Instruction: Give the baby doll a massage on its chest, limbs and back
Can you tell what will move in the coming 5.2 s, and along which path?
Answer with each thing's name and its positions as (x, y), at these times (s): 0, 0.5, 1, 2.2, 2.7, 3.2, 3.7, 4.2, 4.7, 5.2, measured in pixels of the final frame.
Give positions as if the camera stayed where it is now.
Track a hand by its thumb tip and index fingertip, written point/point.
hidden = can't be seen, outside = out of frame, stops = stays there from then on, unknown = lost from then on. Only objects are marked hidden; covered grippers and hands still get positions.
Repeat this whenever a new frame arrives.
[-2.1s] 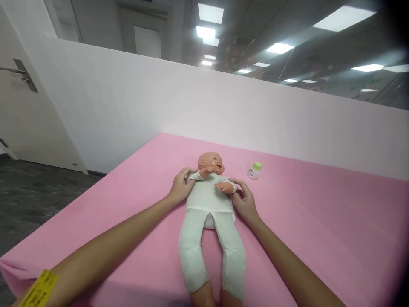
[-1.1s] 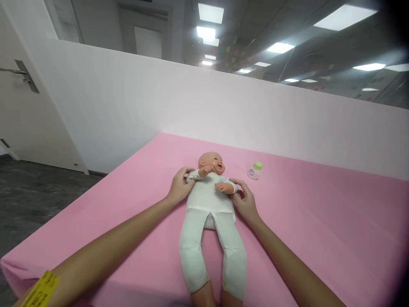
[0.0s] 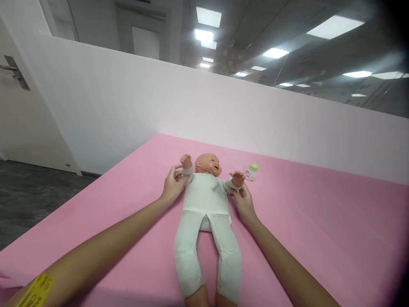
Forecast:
left hand: (190, 174)/(185, 168) (191, 179)/(196, 170) (193, 181)/(198, 169) (190, 176)/(187, 168) (190, 179)/(191, 172) (192, 178)/(193, 174) (190, 175)/(188, 168) (189, 174)/(188, 169) (192, 180)/(193, 174) (184, 171)/(182, 170)
right hand: (231, 188)/(231, 180) (229, 194)/(224, 184) (234, 185)/(236, 178) (237, 184)/(236, 181) (231, 190)/(229, 181) (229, 192)/(227, 184) (233, 187)/(233, 180) (232, 187)/(233, 178) (229, 194)/(224, 185) (234, 185)/(235, 182)

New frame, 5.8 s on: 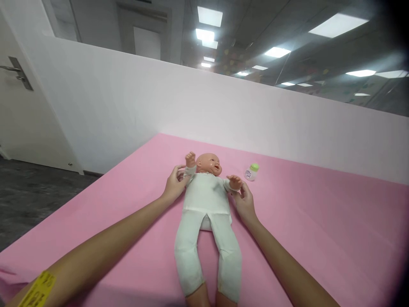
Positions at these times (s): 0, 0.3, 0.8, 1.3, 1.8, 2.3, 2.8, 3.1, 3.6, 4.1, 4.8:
left hand: (191, 174)/(187, 167) (188, 172)/(186, 170) (193, 177)/(191, 170) (194, 178)/(196, 173) (194, 182)/(200, 173) (193, 182)/(200, 173) (194, 179)/(195, 174) (191, 174)/(187, 169) (193, 178)/(193, 174) (191, 174)/(189, 172) (193, 176)/(191, 171)
right hand: (232, 189)/(231, 180) (232, 187)/(233, 180) (231, 187)/(230, 181) (228, 192)/(226, 184) (228, 195)/(224, 184) (229, 195)/(224, 184) (228, 193)/(226, 183) (234, 185)/(234, 182) (231, 189)/(230, 183) (237, 184)/(235, 183) (232, 187)/(230, 181)

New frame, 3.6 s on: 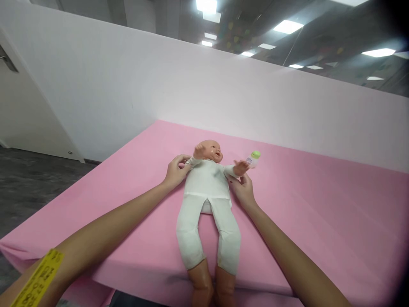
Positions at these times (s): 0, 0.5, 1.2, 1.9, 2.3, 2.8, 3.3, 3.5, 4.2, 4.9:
left hand: (192, 164)/(192, 160) (190, 161)/(189, 159) (192, 163)/(190, 158) (191, 167)/(193, 162) (191, 169)/(195, 164) (194, 163)/(192, 158) (195, 166)/(197, 159) (193, 167)/(199, 160) (191, 158)/(194, 158) (187, 156)/(190, 162)
right hand: (230, 175)/(230, 169) (237, 170)/(234, 170) (232, 174)/(230, 168) (229, 179)/(226, 170) (230, 182)/(223, 171) (231, 174)/(229, 167) (234, 170)/(232, 166) (229, 173)/(227, 166) (232, 169)/(230, 171) (234, 167)/(233, 174)

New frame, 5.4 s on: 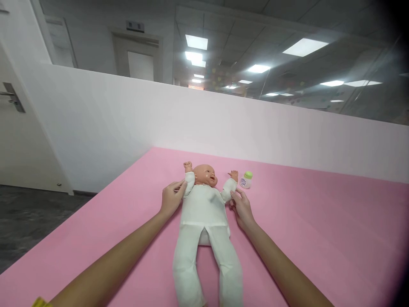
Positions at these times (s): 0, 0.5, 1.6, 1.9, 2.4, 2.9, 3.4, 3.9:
right hand: (230, 191)/(232, 188) (226, 191)/(223, 187) (228, 191)/(231, 201) (227, 193)/(228, 192) (228, 192)/(227, 194) (229, 191)/(230, 198) (231, 190)/(232, 195) (229, 192)/(229, 196)

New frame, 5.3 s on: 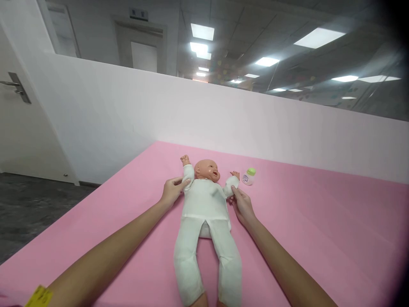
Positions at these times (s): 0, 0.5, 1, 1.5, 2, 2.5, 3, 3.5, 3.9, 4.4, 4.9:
right hand: (232, 186)/(234, 195) (230, 189)/(232, 188) (230, 188)/(230, 191) (231, 187)/(232, 191) (228, 194)/(230, 190) (232, 187)/(233, 196) (228, 194)/(230, 190) (232, 187)/(232, 191) (230, 192)/(231, 189) (232, 187)/(232, 192) (232, 187)/(234, 192)

